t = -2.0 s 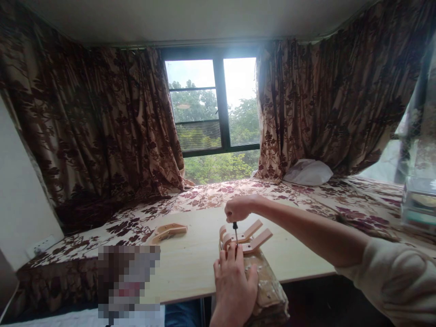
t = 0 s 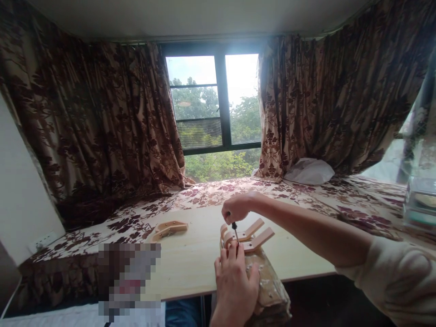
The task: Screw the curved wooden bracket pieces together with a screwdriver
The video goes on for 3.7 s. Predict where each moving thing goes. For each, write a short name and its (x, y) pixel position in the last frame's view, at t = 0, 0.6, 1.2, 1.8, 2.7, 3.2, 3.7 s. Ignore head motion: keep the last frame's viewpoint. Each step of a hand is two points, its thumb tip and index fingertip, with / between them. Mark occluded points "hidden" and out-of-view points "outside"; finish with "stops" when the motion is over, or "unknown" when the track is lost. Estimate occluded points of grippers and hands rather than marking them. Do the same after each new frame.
small black-handled screwdriver: (234, 227) (234, 229) (235, 229) (235, 227) (234, 227) (233, 217) (234, 205)
curved wooden bracket assembly: (247, 240) (247, 241) (248, 241) (248, 241) (247, 240) (243, 228) (240, 215)
plastic-wrapped pack of wooden parts: (261, 286) (261, 286) (261, 286) (261, 286) (260, 280) (253, 260) (247, 238)
left hand: (253, 265)/(242, 244) (254, 265)/(243, 244) (254, 265)/(243, 245) (254, 265)/(243, 245) (269, 282)/(244, 250) (271, 281)/(246, 240) (250, 238)/(240, 222)
right hand: (228, 227)/(227, 222) (229, 227)/(229, 222) (230, 227)/(228, 222) (228, 225)/(227, 220) (225, 223)/(225, 217) (227, 213)/(226, 208) (227, 198)/(231, 199)

